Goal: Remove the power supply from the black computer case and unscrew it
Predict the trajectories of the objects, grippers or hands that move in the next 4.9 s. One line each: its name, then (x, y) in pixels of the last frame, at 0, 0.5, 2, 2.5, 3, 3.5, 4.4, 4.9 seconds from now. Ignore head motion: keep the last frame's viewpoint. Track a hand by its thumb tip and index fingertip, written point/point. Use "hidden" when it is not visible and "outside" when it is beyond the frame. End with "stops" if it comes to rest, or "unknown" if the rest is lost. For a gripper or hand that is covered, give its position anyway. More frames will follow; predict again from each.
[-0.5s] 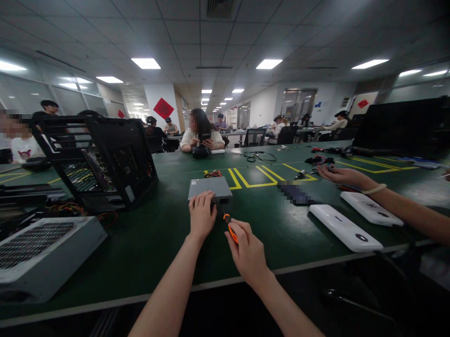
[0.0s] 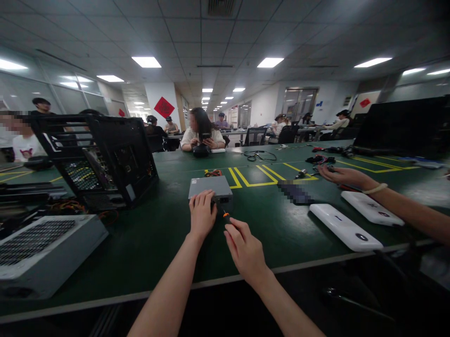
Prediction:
orange and black screwdriver: (231, 226) (230, 225) (229, 225) (231, 229) (226, 231) (227, 230) (225, 237) (226, 237)
left hand: (214, 204)/(217, 194) (214, 204)/(216, 194) (221, 208)/(223, 204) (213, 202)/(216, 200) (211, 201)/(213, 205) (214, 205)/(217, 193) stops
right hand: (230, 236)/(224, 226) (228, 235)/(225, 228) (223, 238)/(220, 230) (228, 240)/(226, 227) (222, 243)/(223, 229) (226, 238)/(220, 230) (225, 224)/(220, 224) (224, 224)/(218, 224)

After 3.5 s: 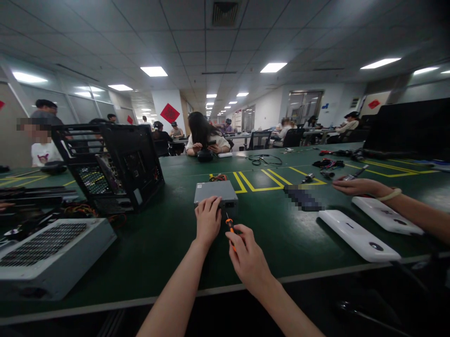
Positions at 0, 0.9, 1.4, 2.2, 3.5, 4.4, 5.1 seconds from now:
right hand: (232, 244)/(226, 235) (230, 229)/(226, 229) stops

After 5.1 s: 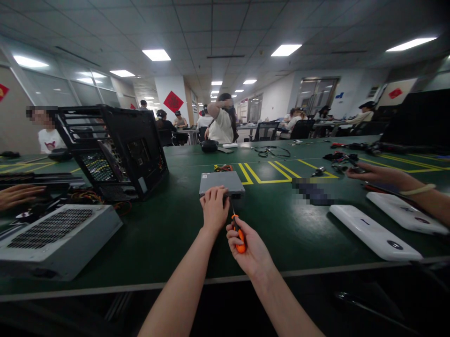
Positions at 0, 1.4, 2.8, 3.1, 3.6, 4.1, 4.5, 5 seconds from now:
orange and black screwdriver: (238, 234) (241, 233) (241, 232) (241, 234) (241, 234) (241, 234) (243, 235) (248, 238)
left hand: (227, 199)/(227, 191) (227, 199)/(228, 191) (228, 199)/(228, 191) (228, 199)/(228, 191) (227, 199)/(228, 191) (227, 198)/(230, 192) (228, 198)/(233, 192) (231, 199)/(236, 194)
right hand: (237, 219)/(233, 219) (237, 219)/(233, 219) (237, 219)/(234, 219) (238, 219)/(237, 220) (238, 220)/(236, 220) (237, 219)/(236, 221) (238, 219)/(237, 220) (242, 222)/(241, 224)

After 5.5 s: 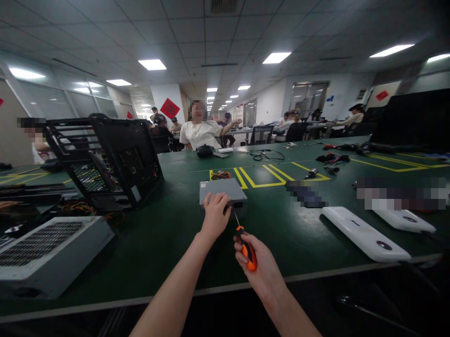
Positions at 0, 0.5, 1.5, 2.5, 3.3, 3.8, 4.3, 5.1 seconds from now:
orange and black screwdriver: (247, 248) (246, 244) (243, 243) (244, 243) (243, 241) (240, 247) stops
right hand: (241, 234)/(241, 231) (243, 249)/(237, 232) (246, 266)/(234, 247) (245, 266)/(239, 246) (246, 264)/(237, 242) (241, 270)/(232, 247) stops

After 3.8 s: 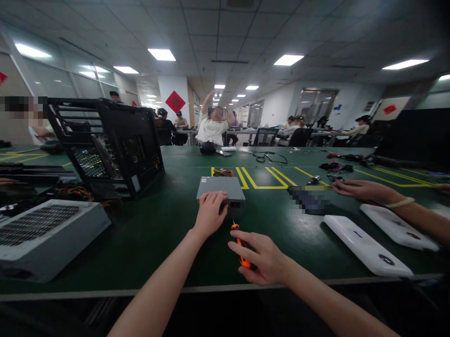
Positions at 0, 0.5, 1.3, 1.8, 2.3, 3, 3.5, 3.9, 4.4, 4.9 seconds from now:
orange and black screwdriver: (240, 247) (238, 246) (237, 247) (237, 247) (247, 245) (243, 246) (244, 243) (259, 242) (254, 240) (241, 246)
right hand: (240, 271)/(232, 246) (239, 271)/(232, 247) (237, 270)/(230, 248) (237, 269)/(231, 249) (240, 252)/(236, 244) (237, 259)/(236, 244) (240, 255)/(238, 240) (252, 245)/(253, 235) (249, 247)/(247, 236) (237, 258)/(233, 248)

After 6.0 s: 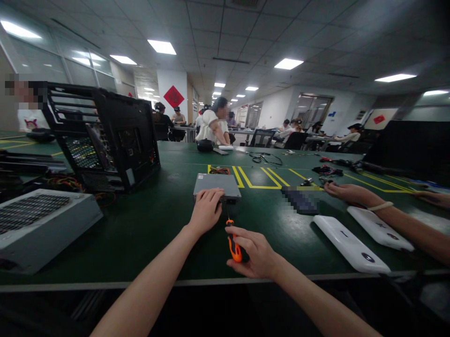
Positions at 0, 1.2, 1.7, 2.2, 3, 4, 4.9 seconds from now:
right hand: (231, 264)/(230, 242) (229, 264)/(226, 244) (229, 264)/(227, 244) (230, 265)/(230, 243) (229, 263)/(228, 246) (232, 250)/(231, 237) (235, 245)/(230, 236)

